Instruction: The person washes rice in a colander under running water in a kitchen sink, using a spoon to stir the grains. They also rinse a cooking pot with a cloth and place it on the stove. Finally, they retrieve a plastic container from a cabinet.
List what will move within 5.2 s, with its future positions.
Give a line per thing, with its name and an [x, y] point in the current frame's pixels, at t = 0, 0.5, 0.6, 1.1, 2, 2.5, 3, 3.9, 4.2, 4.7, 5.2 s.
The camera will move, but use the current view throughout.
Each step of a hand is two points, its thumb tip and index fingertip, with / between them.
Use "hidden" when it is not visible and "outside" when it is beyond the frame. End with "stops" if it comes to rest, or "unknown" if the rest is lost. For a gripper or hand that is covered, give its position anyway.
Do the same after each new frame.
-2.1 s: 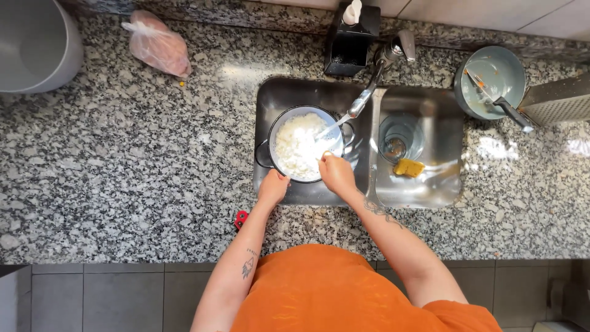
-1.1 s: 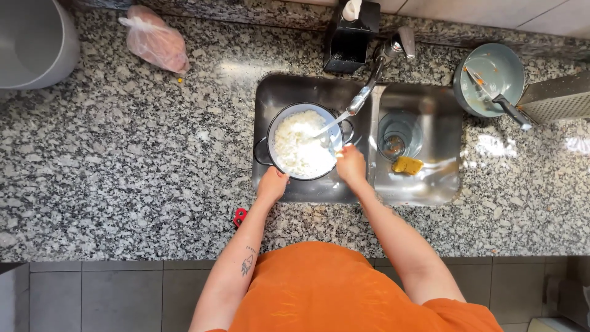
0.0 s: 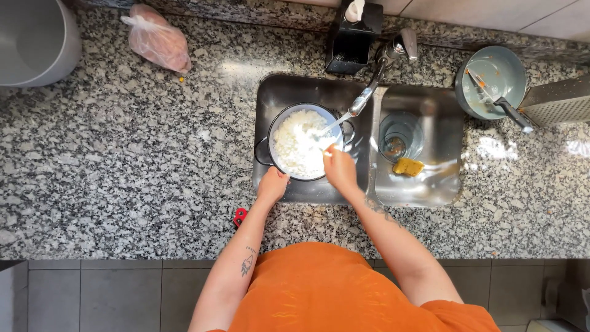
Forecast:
metal spoon: [324, 150] [331, 143] [330, 155] [332, 162] [327, 128] [327, 152] [323, 148] [317, 149] [327, 152] [335, 149] [332, 151]
left hand: [288, 176]/[285, 180] [287, 175]/[284, 180] [288, 176]/[285, 180] [279, 135]/[271, 119] [287, 171]/[285, 177] [288, 171]/[288, 178] [290, 173]/[289, 181] stops
right hand: [324, 156]/[326, 157] [332, 153]/[335, 146] [330, 162]/[333, 159] [334, 166]/[335, 167] [330, 120]/[332, 120] [329, 154]/[332, 153] [328, 157]/[332, 162] [321, 157]/[323, 157] [327, 155]/[330, 154] [338, 153]/[339, 152] [331, 155]/[332, 156]

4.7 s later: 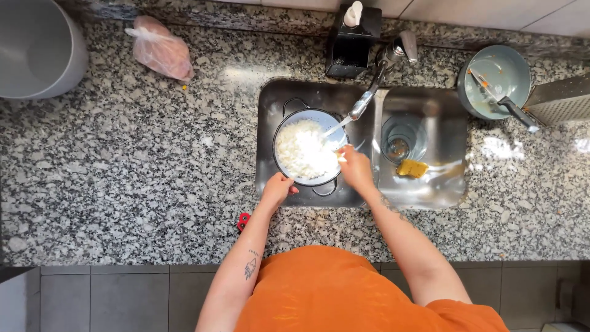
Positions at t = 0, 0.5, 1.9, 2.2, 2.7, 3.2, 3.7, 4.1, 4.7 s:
metal spoon: [336, 153] [333, 155] [344, 145] [329, 161] [330, 147] [334, 150] [324, 160] [327, 161] [337, 138]
right hand: [339, 158]/[340, 156] [332, 159]/[333, 161] [345, 159]/[348, 157] [333, 158]/[334, 160] [336, 151]/[338, 153] [333, 158]/[336, 157] [325, 167]/[327, 167] [331, 167]/[333, 165] [342, 147]/[336, 142]

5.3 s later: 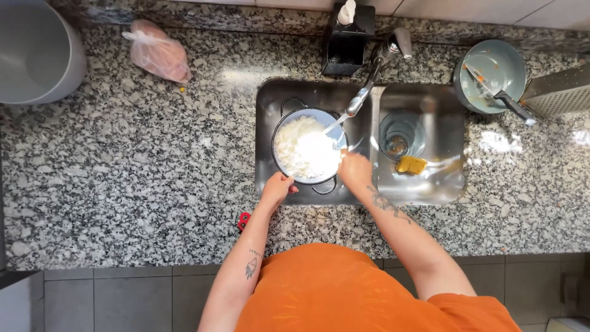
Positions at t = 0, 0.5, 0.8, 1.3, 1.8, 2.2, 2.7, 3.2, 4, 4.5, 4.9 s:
metal spoon: [339, 151] [338, 156] [325, 147] [337, 157] [346, 136] [327, 129] [340, 129] [335, 146] [341, 138] [336, 143] [340, 144]
left hand: [292, 181]/[291, 186] [293, 181]/[291, 186] [293, 180]/[290, 185] [289, 158]/[269, 139] [295, 160]/[278, 158] [300, 173]/[288, 181] [300, 179]/[289, 186] [288, 164]/[265, 152] [285, 172]/[272, 162] [283, 171]/[268, 156] [281, 170]/[268, 155]
right hand: [343, 162]/[344, 164] [341, 163]/[340, 163] [331, 153]/[329, 154] [346, 167]/[348, 170] [350, 138]/[352, 137] [340, 115]/[334, 118] [338, 132]/[355, 139] [339, 151]/[338, 151] [344, 140]/[348, 140] [339, 150]/[339, 146] [341, 151]/[342, 151]

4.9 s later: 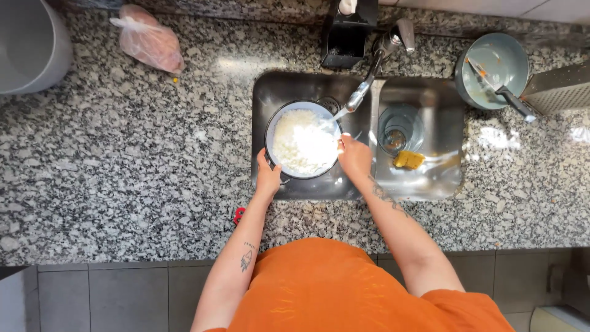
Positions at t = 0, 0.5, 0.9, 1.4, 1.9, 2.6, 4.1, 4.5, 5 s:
metal spoon: [337, 141] [324, 156] [318, 155] [331, 146] [326, 157] [317, 144] [330, 139] [332, 139] [318, 148]
right hand: [339, 148]/[340, 148] [325, 157]/[329, 161] [322, 159]/[323, 158] [334, 152]/[336, 153] [328, 160]/[328, 160] [325, 154]/[324, 151] [333, 145]/[335, 151] [334, 146]/[334, 146] [332, 160]/[332, 157]

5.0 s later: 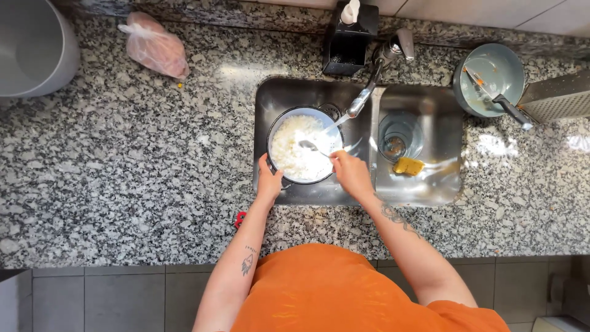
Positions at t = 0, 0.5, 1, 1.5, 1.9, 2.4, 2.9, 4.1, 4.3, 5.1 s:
metal spoon: [318, 150] [320, 145] [320, 145] [324, 150] [318, 142] [293, 149] [300, 136] [318, 153] [329, 143] [335, 150]
right hand: [332, 162]/[332, 160] [335, 159]/[332, 155] [334, 156]/[328, 153] [336, 157]/[332, 154] [329, 158]/[328, 157] [308, 156]/[309, 154] [314, 148]/[313, 145] [320, 160]/[324, 160] [332, 151]/[334, 152] [339, 159]/[341, 157]

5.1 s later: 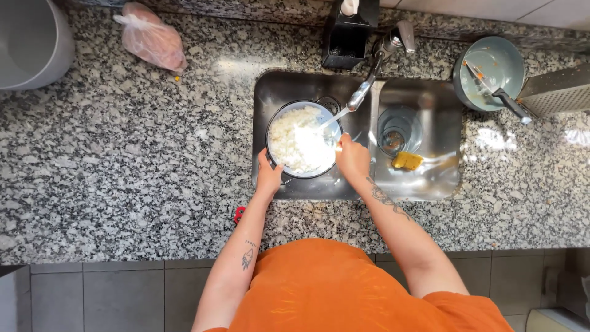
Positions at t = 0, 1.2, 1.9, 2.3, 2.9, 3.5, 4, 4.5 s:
metal spoon: [335, 144] [320, 144] [315, 158] [313, 158] [327, 139] [314, 159] [321, 154] [327, 144]
right hand: [339, 153]/[341, 151] [320, 152]/[321, 152] [318, 160]/[320, 162] [319, 162]/[320, 163] [331, 145]/[332, 145] [316, 161]/[318, 161] [325, 158]/[326, 156] [328, 147]/[330, 147]

